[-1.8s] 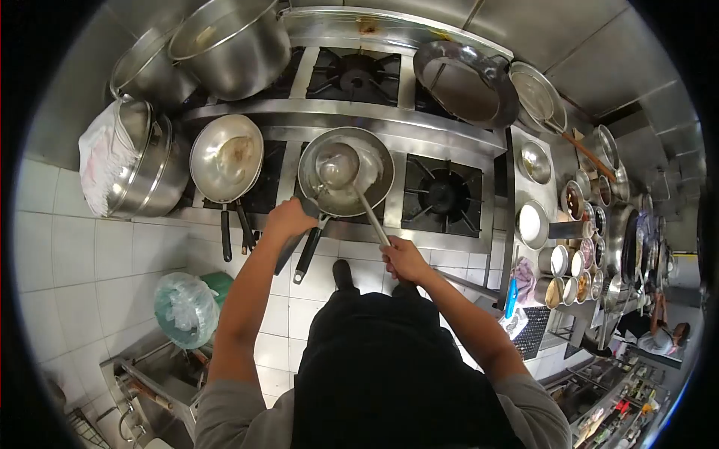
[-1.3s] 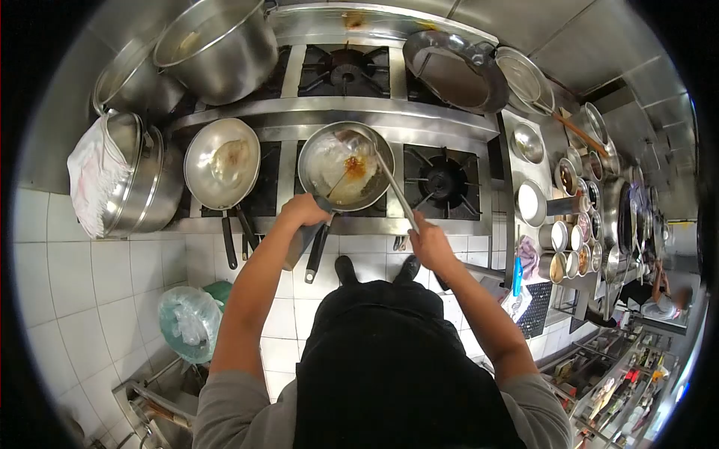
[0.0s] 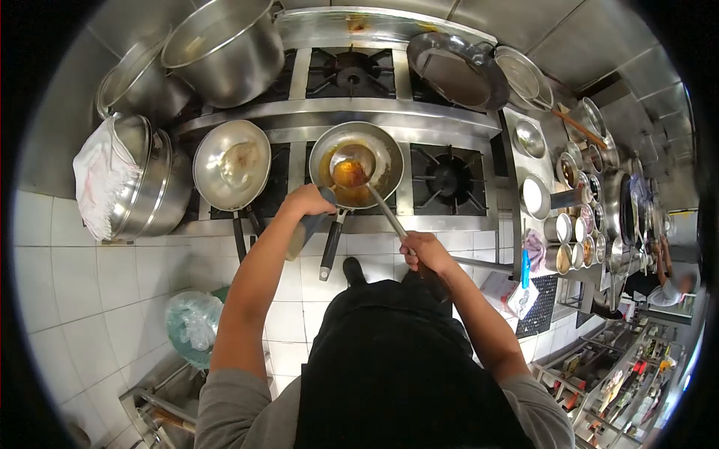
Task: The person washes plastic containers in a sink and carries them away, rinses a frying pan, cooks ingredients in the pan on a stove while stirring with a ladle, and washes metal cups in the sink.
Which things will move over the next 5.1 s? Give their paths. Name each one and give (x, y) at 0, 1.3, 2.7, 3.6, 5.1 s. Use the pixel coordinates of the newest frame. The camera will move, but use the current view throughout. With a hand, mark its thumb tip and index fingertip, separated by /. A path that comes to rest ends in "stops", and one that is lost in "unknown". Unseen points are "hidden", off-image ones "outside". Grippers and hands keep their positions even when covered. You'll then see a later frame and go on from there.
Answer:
dark squeeze bottle with tan cap: (308, 224) (302, 223) (584, 192) (554, 164) hidden
long steel ladle: (382, 204) (395, 205) (544, 344) (560, 389) (649, 345)
left hand: (334, 213)/(314, 204) (336, 210)/(316, 199) (594, 183)/(593, 163) (569, 145)/(566, 132) (609, 321)/(606, 319)
right hand: (404, 240)/(401, 245) (406, 239)/(404, 242) (539, 386)/(536, 376) (555, 403)/(553, 402) (645, 348)/(644, 348)

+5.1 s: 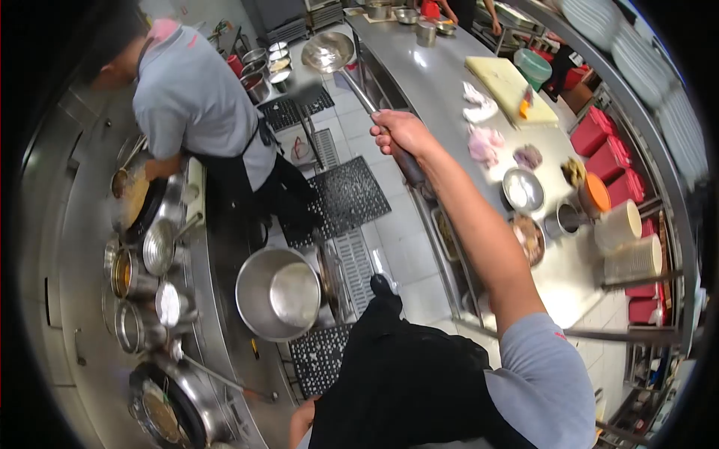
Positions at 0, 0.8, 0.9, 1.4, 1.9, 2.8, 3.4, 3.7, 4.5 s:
long steel ladle: (359, 95) (266, 44) (255, 50) (245, 70) (245, 65) (243, 63) (244, 66) (241, 67) (314, 53)
left hand: (327, 404)/(326, 409) (321, 220)/(323, 224) (325, 209)/(326, 215) unknown
right hand: (377, 116)/(380, 123) (276, 49)/(276, 53) (268, 55)/(268, 59) (261, 73)/(260, 72) (254, 67)/(257, 70) (252, 65)/(254, 66) (249, 65)/(251, 66) (248, 66)/(250, 67) (348, 20)/(353, 23)

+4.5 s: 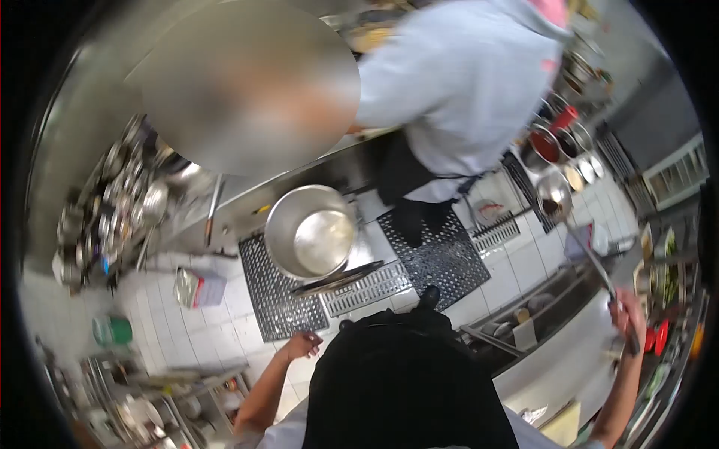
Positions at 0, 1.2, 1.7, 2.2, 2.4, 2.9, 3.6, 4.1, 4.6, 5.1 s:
long steel ladle: (584, 249) (130, 314) (89, 312) (67, 276) (72, 262) (87, 252) (84, 257) (81, 267) stops
left hand: (321, 340)/(319, 344) (159, 366)/(168, 356) (151, 355)/(155, 352) (109, 329)/(112, 332) (144, 369)/(145, 368) (114, 339)/(116, 340) (85, 274)/(89, 275) (88, 272)/(89, 275) (86, 274)/(87, 276) (84, 277)/(87, 278)
right hand: (623, 293)/(618, 300) (133, 307)/(141, 309) (90, 302)/(94, 307) (68, 272)/(69, 274) (74, 262)/(75, 264) (90, 258)/(92, 256) (84, 267)/(87, 262) (81, 275)/(83, 273) (77, 272)/(79, 268) (81, 275)/(83, 272)

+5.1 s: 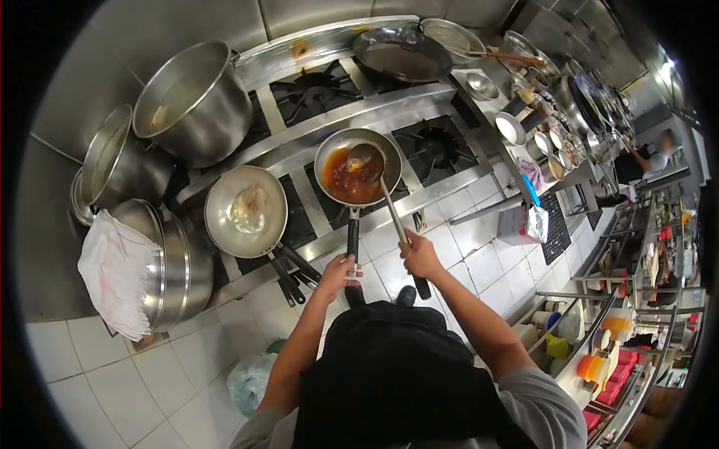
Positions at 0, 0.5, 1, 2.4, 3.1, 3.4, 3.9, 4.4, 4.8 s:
long steel ladle: (389, 202) (393, 201) (404, 184) (383, 203) (390, 205) (397, 203) (388, 202) (397, 195) (388, 203)
left hand: (353, 256)/(356, 258) (353, 249)/(358, 253) (346, 261)/(353, 264) (341, 269)/(346, 272) (323, 287)/(327, 290) (329, 286)/(332, 289) (343, 264)/(349, 267) (319, 299)/(322, 300) (323, 312)/(323, 313)
right hand: (403, 243)/(403, 232) (407, 238)/(404, 228) (424, 224)/(425, 210) (406, 240)/(403, 231) (414, 236)/(408, 230) (417, 235)/(411, 226) (402, 235)/(398, 228) (410, 222)/(409, 223) (404, 227)/(399, 225)

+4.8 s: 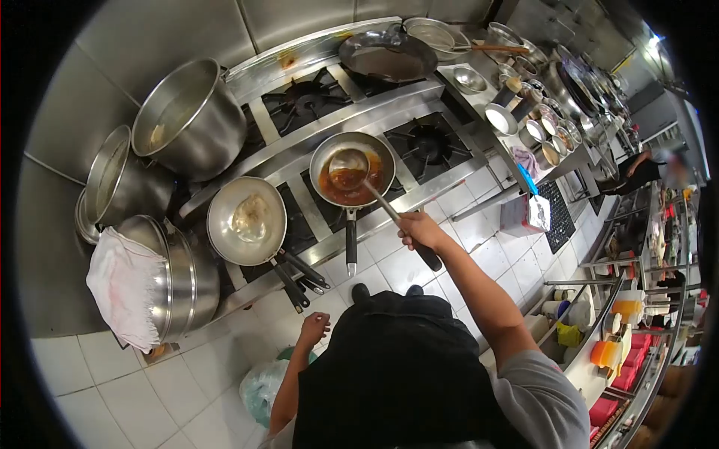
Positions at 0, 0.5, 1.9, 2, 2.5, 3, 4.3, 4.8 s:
long steel ladle: (382, 202) (398, 177) (397, 183) (399, 192) (382, 202) (391, 202) hidden hidden
left hand: (327, 314)/(328, 316) (340, 264)/(345, 266) (336, 246)/(343, 253) (335, 245)/(344, 252) (329, 316)/(331, 316) (384, 403)/(387, 400) outside outside
right hand: (399, 224)/(394, 223) (419, 211)/(418, 194) (417, 218)/(418, 197) (416, 229)/(418, 211) (407, 226)/(403, 218) (410, 207)/(403, 208) outside outside

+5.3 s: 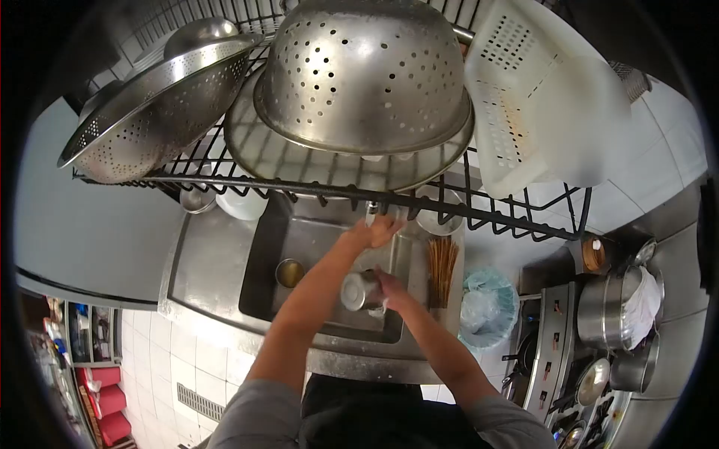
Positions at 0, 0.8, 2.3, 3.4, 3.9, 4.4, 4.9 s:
small metal cup: (361, 291) (349, 253) (347, 254) (338, 246) (356, 255) (363, 251) (343, 259)
green scouring sponge: (379, 308) hidden (373, 217) hidden hidden hidden (377, 245)
left hand: (395, 233)/(396, 220) (344, 231)/(355, 237) (336, 252)/(345, 252) (325, 241)/(338, 237) (335, 238)/(348, 241) (364, 282)/(367, 266) (317, 250)/(343, 249)
right hand: (373, 270)/(370, 275) (349, 278)/(349, 267) (361, 222)/(359, 216) (352, 256)/(365, 240) (364, 236)/(362, 232) (379, 250)/(384, 246) (363, 248)/(375, 231)

